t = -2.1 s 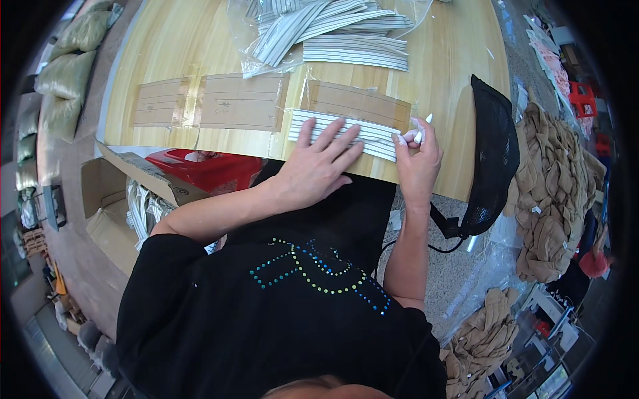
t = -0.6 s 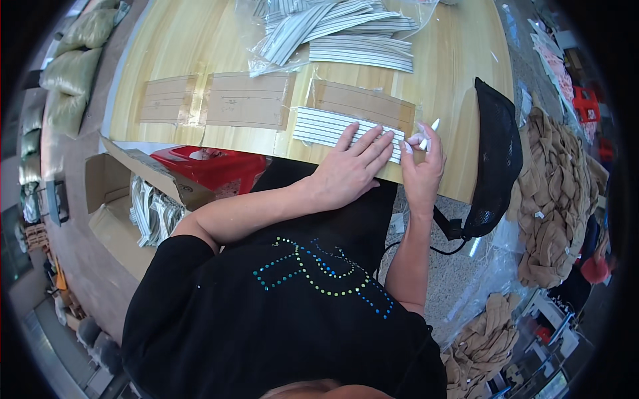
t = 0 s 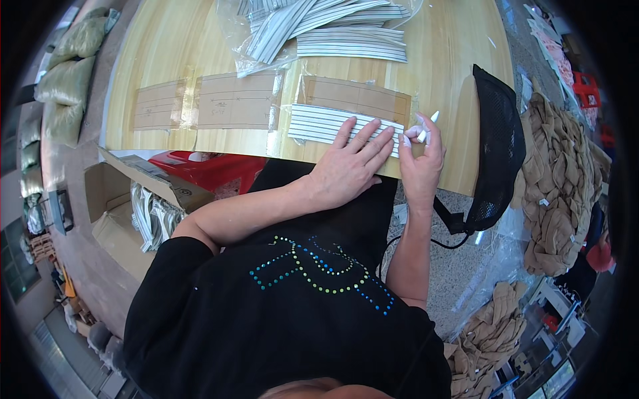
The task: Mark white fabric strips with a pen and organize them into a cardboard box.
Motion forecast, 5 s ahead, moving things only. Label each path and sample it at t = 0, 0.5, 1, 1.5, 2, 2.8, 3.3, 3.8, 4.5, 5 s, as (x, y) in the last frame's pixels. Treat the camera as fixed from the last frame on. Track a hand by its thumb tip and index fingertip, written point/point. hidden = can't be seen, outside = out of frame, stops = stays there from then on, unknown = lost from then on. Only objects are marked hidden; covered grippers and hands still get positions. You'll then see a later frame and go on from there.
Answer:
white marking pen: (427, 127) (427, 126) (429, 126) (421, 136) (415, 135) (368, 117) (425, 62) (434, 102) (425, 126) (432, 128)
white striped fabric strip: (345, 130) (345, 130) (346, 129) (348, 128) (349, 127) (352, 127) (343, 122) (239, 91) (235, 99) (235, 99)
white striped fabric strip: (352, 43) (352, 43) (352, 43) (352, 43) (352, 43) (352, 43) (352, 43) (342, 99) (345, 128) (346, 128)
right hand: (403, 137)/(416, 114) (402, 137)/(416, 114) (406, 134)/(420, 114) (410, 134)/(412, 126) (405, 134)/(409, 129) (355, 120)/(358, 116) (399, 63)/(403, 54) (409, 109)/(420, 86) (401, 133)/(417, 112) (403, 131)/(428, 114)

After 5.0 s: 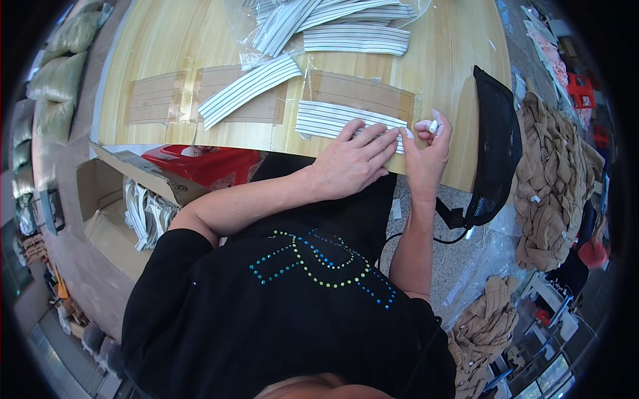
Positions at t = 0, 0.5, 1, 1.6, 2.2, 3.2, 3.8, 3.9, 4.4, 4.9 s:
white marking pen: (433, 126) (422, 135) (403, 124) (393, 107) (392, 115) (449, 50) (431, 118) (431, 118) (434, 120) (424, 137)
white striped fabric strip: (350, 124) (353, 123) (353, 122) (352, 123) (354, 122) (280, 84) (253, 81) stops
white striped fabric strip: (356, 39) (356, 39) (356, 39) (356, 39) (356, 39) (369, 38) (351, 115) (351, 117) (350, 125) (352, 124)
left hand: (379, 172)/(394, 143) (384, 176)/(400, 148) (386, 173)/(395, 153) (383, 175)/(393, 158) (378, 175)/(386, 163) (315, 104)/(325, 91) (373, 150)/(390, 128) (381, 162)/(393, 139) (376, 174)/(389, 144) (382, 180)/(400, 148)
right hand: (406, 128)/(430, 113) (413, 131)/(415, 126) (394, 125)/(398, 119) (389, 109)/(390, 104) (380, 118)/(382, 114) (422, 54)/(434, 41) (404, 128)/(417, 110) (405, 128)/(419, 108) (404, 131)/(421, 110) (415, 133)/(416, 126)

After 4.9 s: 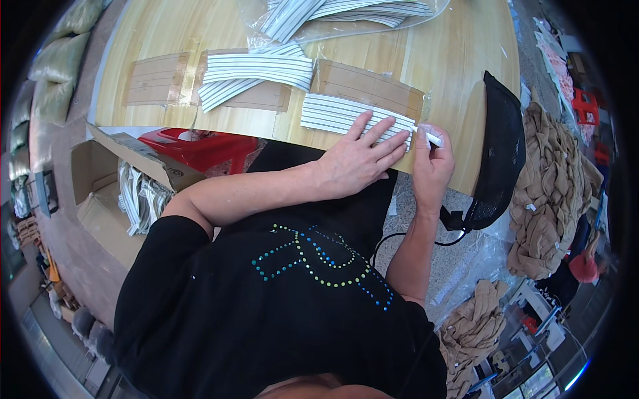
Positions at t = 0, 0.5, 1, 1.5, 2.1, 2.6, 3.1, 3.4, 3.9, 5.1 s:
white marking pen: (429, 137) (423, 128) (397, 115) (365, 98) (425, 58) (420, 69) (418, 65) (417, 67) (422, 66) (446, 79)
white striped fabric strip: (260, 68) (260, 68) (260, 68) (260, 68) (247, 67) (237, 71) stops
white striped fabric strip: (357, 118) (355, 117) (357, 118) (353, 113) (249, 77) (245, 71) stops
bunch of white striped fabric strips: (354, 9) (354, 9) (354, 9) (354, 9) (354, 9) (350, 6) (362, 8) (362, 9) (362, 11) (370, 37)
left hand: (384, 176)/(404, 146) (386, 177)/(403, 149) (382, 175)/(388, 161) (386, 166)/(398, 152) (288, 87)/(298, 76) (339, 41)/(350, 17) (355, 20)/outside (338, 4)/outside (384, 30)/outside (396, 51)/(404, 42)
right hand: (421, 133)/(421, 125) (413, 129)/(418, 125) (386, 119)/(388, 115) (364, 97)/(367, 93) (412, 59)/(416, 43) (410, 74)/(415, 58) (407, 71)/(412, 56) (407, 70)/(412, 55) (411, 70)/(418, 55) (432, 72)/(446, 65)

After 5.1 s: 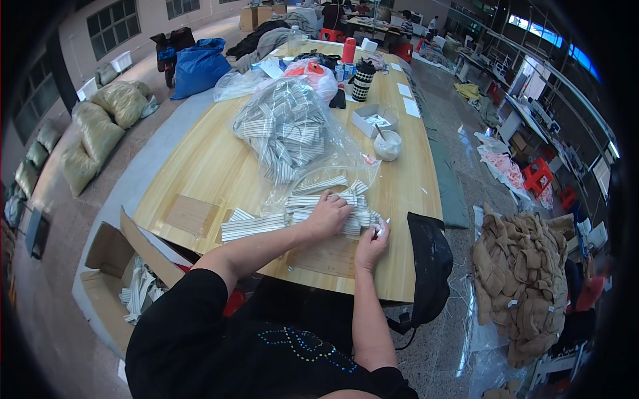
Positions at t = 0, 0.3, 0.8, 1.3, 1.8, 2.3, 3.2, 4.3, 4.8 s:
white marking pen: (382, 228) (383, 226) (378, 225) (379, 223) (370, 211) (404, 200) (383, 224) (373, 257) (371, 267)
white striped fabric strip: hidden hidden hidden hidden hidden (347, 214) (321, 244) (321, 269) (316, 268)
left hand: (346, 217)/(351, 210) (350, 223)/(351, 218) (353, 235)/(359, 225) (346, 232)/(350, 225) (342, 222)/(348, 211) (336, 223)/(342, 194) (332, 244)/(337, 249) (318, 265)/(315, 261) (334, 297)/(345, 279)
right hand: (372, 226)/(381, 218) (371, 226)/(381, 217) (363, 228)/(374, 216) (364, 226)/(373, 216) (360, 217)/(363, 208) (388, 204)/(393, 193) (365, 232)/(371, 220) (356, 263)/(362, 254) (357, 272)/(364, 261)

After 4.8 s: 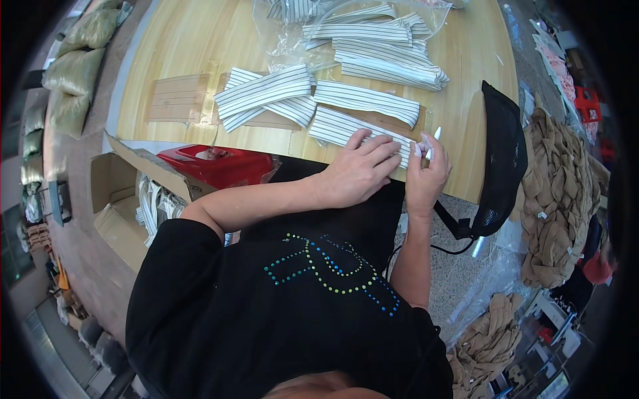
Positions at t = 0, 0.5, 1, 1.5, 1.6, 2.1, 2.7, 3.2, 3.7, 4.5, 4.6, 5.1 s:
white marking pen: (433, 143) (441, 137) (442, 135) (445, 137) (448, 143) (432, 145) (401, 133) (369, 121) (440, 96) (444, 138) (449, 141) (443, 138)
white striped fabric strip: (359, 137) (362, 132) (364, 131) (365, 132) (365, 133) (367, 132) (366, 132) (366, 130) (362, 128) (279, 108) (282, 107) (267, 99)
white striped fabric strip: (367, 101) (367, 101) (367, 101) (367, 101) (367, 101) (367, 101) (367, 101) (367, 101) (371, 88) (379, 132) (377, 132) (368, 130)
left hand: (383, 179)/(399, 158) (394, 168)/(399, 129) (397, 186)/(408, 151) (396, 190)/(409, 153) (395, 193)/(411, 156) (398, 198)/(415, 160) (396, 195)/(404, 169) (406, 182)/(415, 156) (397, 170)/(400, 162) (343, 155)/(359, 139) (321, 143)/(328, 111) (316, 127)/(315, 75)
right hand: (414, 146)/(424, 133) (416, 143)/(429, 129) (418, 142)/(433, 125) (428, 139)/(439, 125) (436, 142)/(441, 129) (422, 142)/(424, 139) (394, 134)/(399, 129) (363, 122)/(367, 116) (427, 91)/(434, 82) (422, 141)/(431, 131) (425, 144)/(436, 133) (419, 141)/(431, 130)

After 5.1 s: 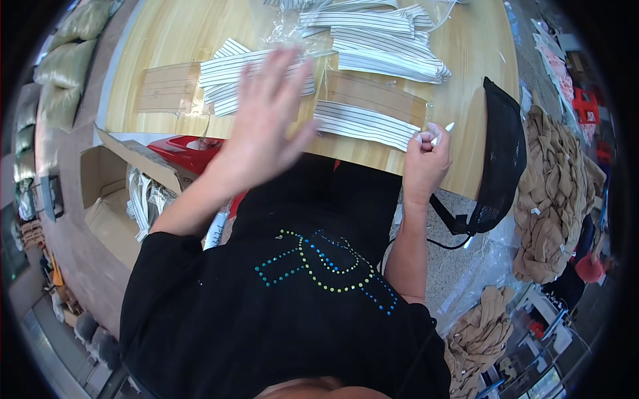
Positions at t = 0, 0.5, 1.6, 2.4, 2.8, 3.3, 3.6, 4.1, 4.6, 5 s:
white marking pen: (441, 135) (443, 135) (432, 140) (427, 134) (397, 127) (367, 115) (460, 95) (454, 74) (441, 128) (439, 131)
white striped fabric strip: (365, 124) (366, 126) (363, 126) (362, 125) (362, 125) (363, 124) (358, 125) (259, 68) stops
white striped fabric strip: hidden hidden hidden hidden hidden hidden (389, 66) (385, 62) (363, 113) (361, 115)
left hand: (313, 120)/(315, 67) (385, 179)/(400, 145) (389, 185)/(408, 154) (389, 185)/(410, 155) (388, 183)/(394, 166) (394, 174)/(406, 156) (391, 157)/(397, 147) (294, 73)/(306, 68) (390, 126)/(408, 114) (392, 134)/(403, 124)
right hand: (417, 137)/(429, 126) (417, 139)/(429, 127) (426, 138)/(427, 131) (415, 138)/(420, 132) (389, 126)/(394, 122) (361, 117)/(364, 108) (439, 86)/(444, 75) (434, 74)/(444, 62) (421, 135)/(436, 116) (414, 136)/(427, 119)

